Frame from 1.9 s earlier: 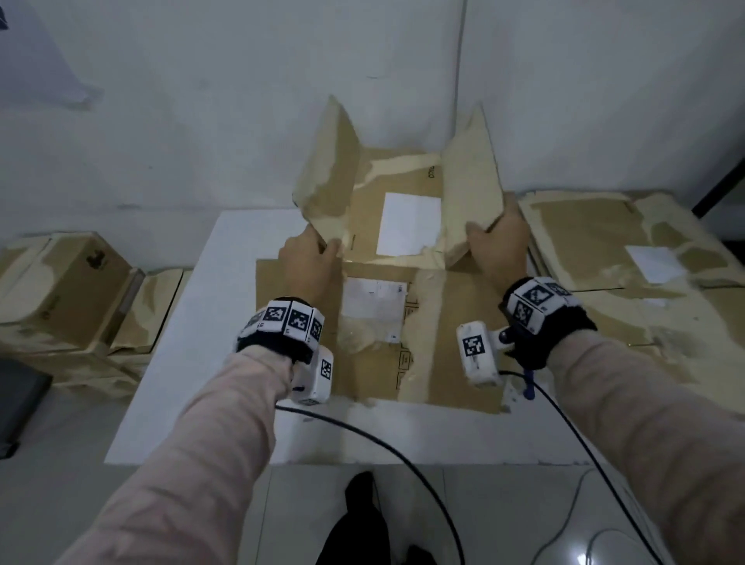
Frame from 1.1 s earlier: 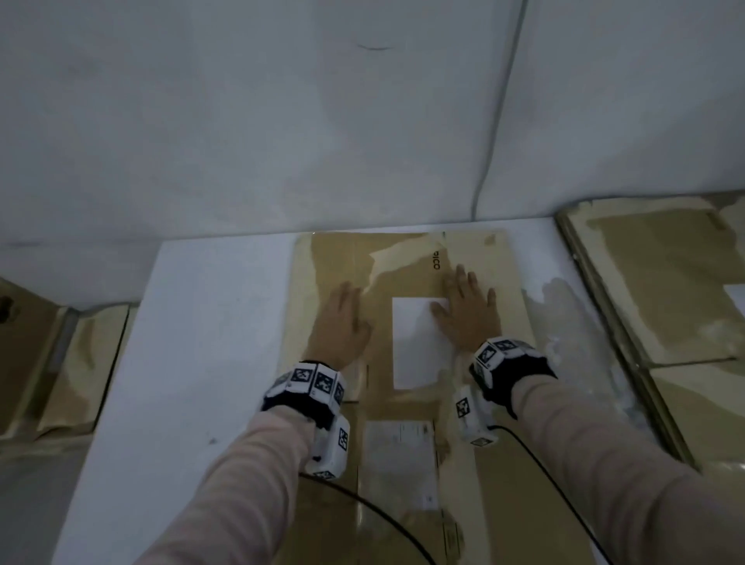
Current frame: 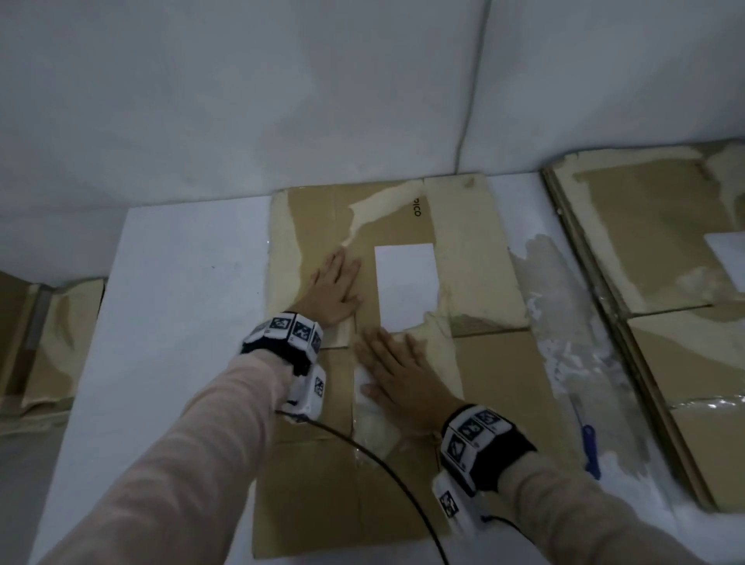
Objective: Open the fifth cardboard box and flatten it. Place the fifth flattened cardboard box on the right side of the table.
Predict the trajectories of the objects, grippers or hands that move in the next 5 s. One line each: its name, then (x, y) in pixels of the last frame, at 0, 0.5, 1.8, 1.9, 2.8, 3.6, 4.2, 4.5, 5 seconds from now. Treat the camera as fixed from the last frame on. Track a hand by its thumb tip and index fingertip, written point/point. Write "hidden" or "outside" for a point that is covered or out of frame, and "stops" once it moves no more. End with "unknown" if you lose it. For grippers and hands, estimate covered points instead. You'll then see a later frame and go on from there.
cardboard box with white labels: (402, 340) (434, 411) outside outside outside outside outside stops
left hand: (363, 295)/(356, 258) (353, 438)/(331, 381) (335, 467)/(333, 441) (391, 460)/(394, 439) (687, 402)/(680, 403) (698, 409)/(655, 376) (433, 524)/(431, 538) outside outside
right hand: (364, 378)/(360, 348) (438, 414)/(446, 358) outside outside outside outside (526, 366)/(502, 358) (214, 440)/(192, 442) outside

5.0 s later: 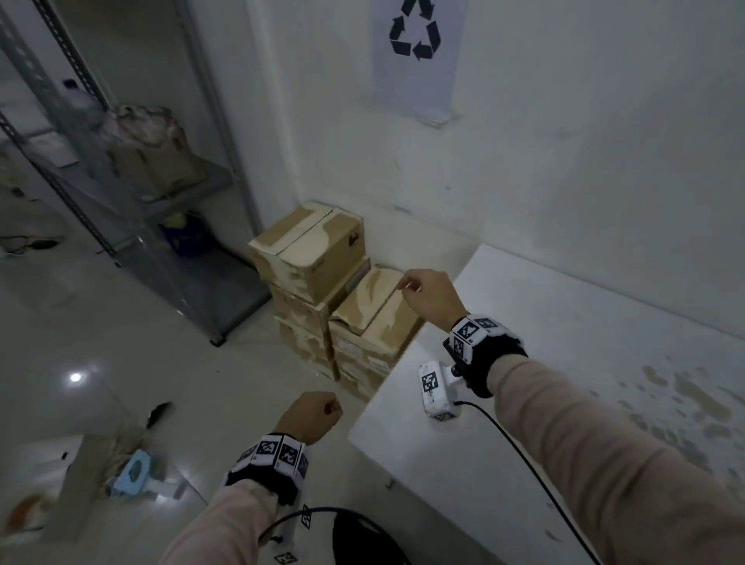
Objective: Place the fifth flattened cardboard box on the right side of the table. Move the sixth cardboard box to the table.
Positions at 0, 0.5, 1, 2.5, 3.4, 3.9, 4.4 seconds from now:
taped cardboard box with small red sticker: (310, 250) (310, 250) (310, 250) (335, 226) (600, 380) outside outside
left hand: (335, 409)/(337, 416) (278, 293)/(279, 299) (251, 252)/(256, 251) (273, 230)/(269, 240) (504, 336)/(483, 349) (645, 359)/(596, 374) (679, 386)/(660, 369)
right hand: (409, 292)/(395, 293) (351, 238)/(348, 241) (319, 242)/(331, 243) (326, 254)/(362, 243) (635, 461)/(685, 454) outside outside

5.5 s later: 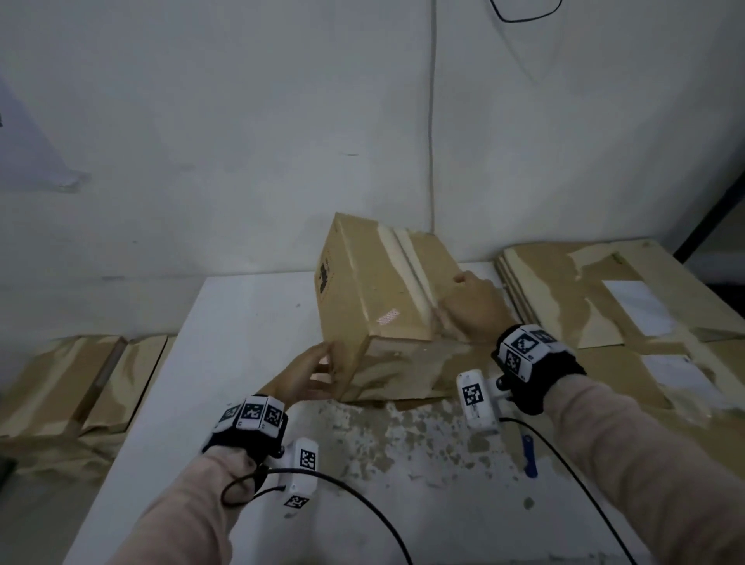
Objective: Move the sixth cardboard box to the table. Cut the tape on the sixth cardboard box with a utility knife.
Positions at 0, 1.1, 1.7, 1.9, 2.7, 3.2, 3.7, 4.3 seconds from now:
taped cardboard box with small red sticker: (390, 309) (380, 324) (369, 325) (363, 319) (368, 324) stops
blue utility knife: (529, 452) (524, 434) (411, 254) (392, 243) (360, 249) (357, 248) (359, 253) (363, 277)
left hand: (338, 341)/(338, 349) (333, 332)/(329, 321) (307, 292)/(294, 278) (317, 267)/(312, 257) (341, 276)/(342, 255) stops
right hand: (436, 295)/(452, 283) (515, 418)/(528, 424) (412, 244)/(402, 257) (398, 243)/(395, 257) (363, 259)/(370, 258) (358, 256)/(365, 249) (359, 264)/(367, 260) (361, 284)/(371, 284)

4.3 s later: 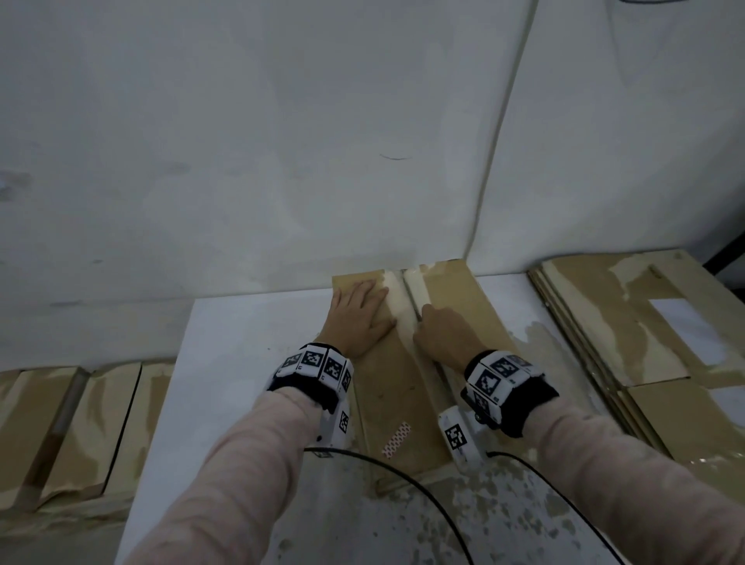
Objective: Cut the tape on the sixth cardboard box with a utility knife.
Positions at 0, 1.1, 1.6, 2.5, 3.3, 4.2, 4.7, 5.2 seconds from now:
taped cardboard box with small red sticker: (421, 367) (441, 375) (450, 392) (454, 397) (460, 404) (451, 387) stops
blue utility knife: (421, 318) hidden (522, 556) (489, 488) (489, 476) (583, 484) (583, 492) (568, 493)
left hand: (391, 315)/(384, 284) (440, 441)/(401, 421) (436, 446)/(415, 392) (414, 463)/(411, 436) (425, 473)/(423, 449) (487, 407)/(470, 430) (499, 432)/(481, 393) (525, 434)/(502, 433)
right hand: (418, 325)/(426, 322) (467, 443)/(466, 427) (516, 523)/(531, 543) (478, 478)/(480, 476) (489, 473)/(491, 477) (541, 451)/(585, 490) (572, 469)/(590, 509) (557, 478)/(568, 500)

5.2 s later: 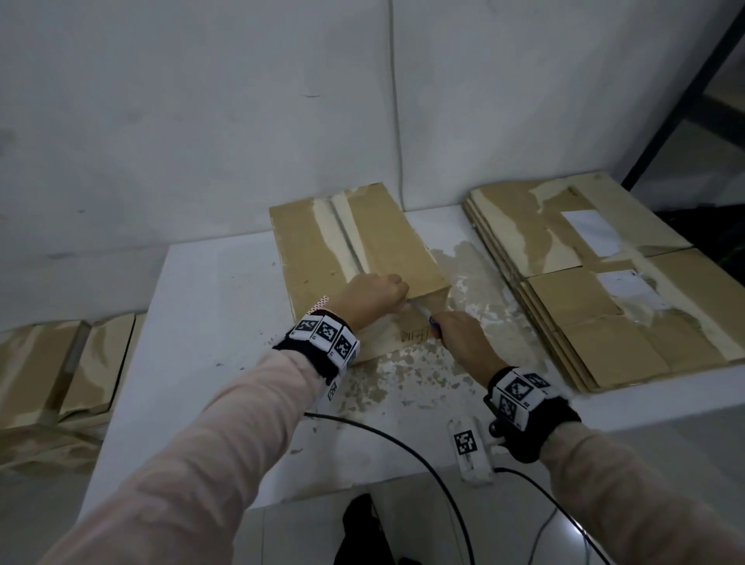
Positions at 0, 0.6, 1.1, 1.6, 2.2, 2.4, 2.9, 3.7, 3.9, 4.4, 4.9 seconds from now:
taped cardboard box with small red sticker: (359, 266) (358, 269) (357, 272) (356, 273) (355, 271) (354, 270) (356, 274) (353, 271) (347, 273) (337, 275) (335, 261)
blue utility knife: (432, 323) (401, 314) (381, 316) (412, 310) (455, 352) stops
left hand: (404, 288)/(391, 293) (361, 273)/(359, 257) (343, 291)/(332, 266) (341, 288)/(332, 266) (345, 292)/(333, 267) (349, 295)/(334, 268) (362, 323)/(336, 266) (358, 323)/(339, 269) (335, 316)/(332, 273) (294, 296)/(302, 273) (272, 302)/(291, 280)
right hand: (437, 325)/(438, 334) (404, 317)/(408, 320) (387, 324)/(390, 324) (416, 307)/(416, 317) (464, 282)/(476, 283) (379, 308)/(391, 282) (402, 266)/(406, 273) (383, 293)/(396, 290) (382, 315)/(386, 294) (366, 243)/(372, 237) (393, 266)/(419, 250)

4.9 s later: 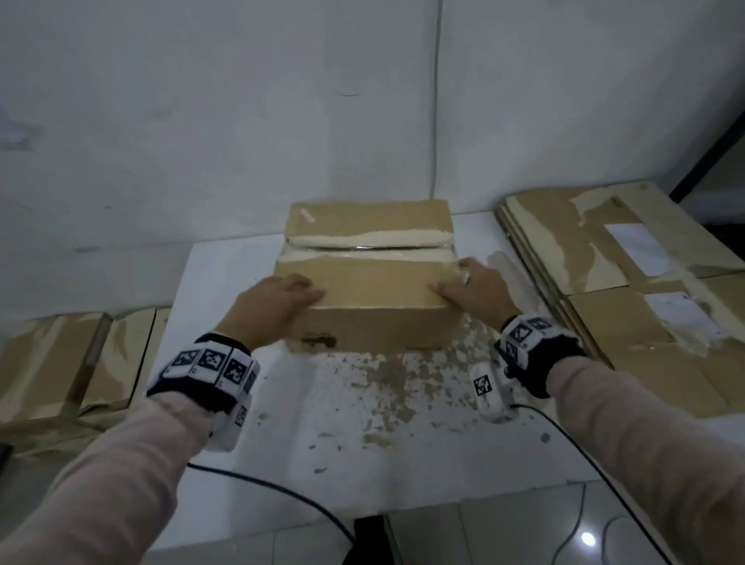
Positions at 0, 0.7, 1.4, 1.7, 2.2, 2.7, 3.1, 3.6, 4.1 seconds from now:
taped cardboard box with small red sticker: (368, 274) (354, 280) (330, 313) (329, 316) (328, 323) (327, 321) (326, 319) (324, 307) (326, 302)
blue utility knife: (504, 385) (502, 381) (467, 338) (402, 365) (380, 399) (373, 360) (407, 363) (425, 347) (418, 362)
left hand: (301, 315)/(321, 291) (405, 326)/(381, 288) (354, 370)/(322, 329) (340, 371)/(328, 357) (327, 372)/(320, 377) (321, 370)/(319, 375) (328, 374)/(319, 385) (360, 312)/(358, 323) (345, 304)/(349, 302)
right hand: (430, 281)/(456, 264) (495, 372)/(507, 370) (451, 328)/(456, 337) (406, 347)/(406, 365) (377, 367)/(391, 376) (373, 339)/(385, 340) (399, 336)/(420, 355) (419, 334)/(444, 348) (402, 342)/(424, 363)

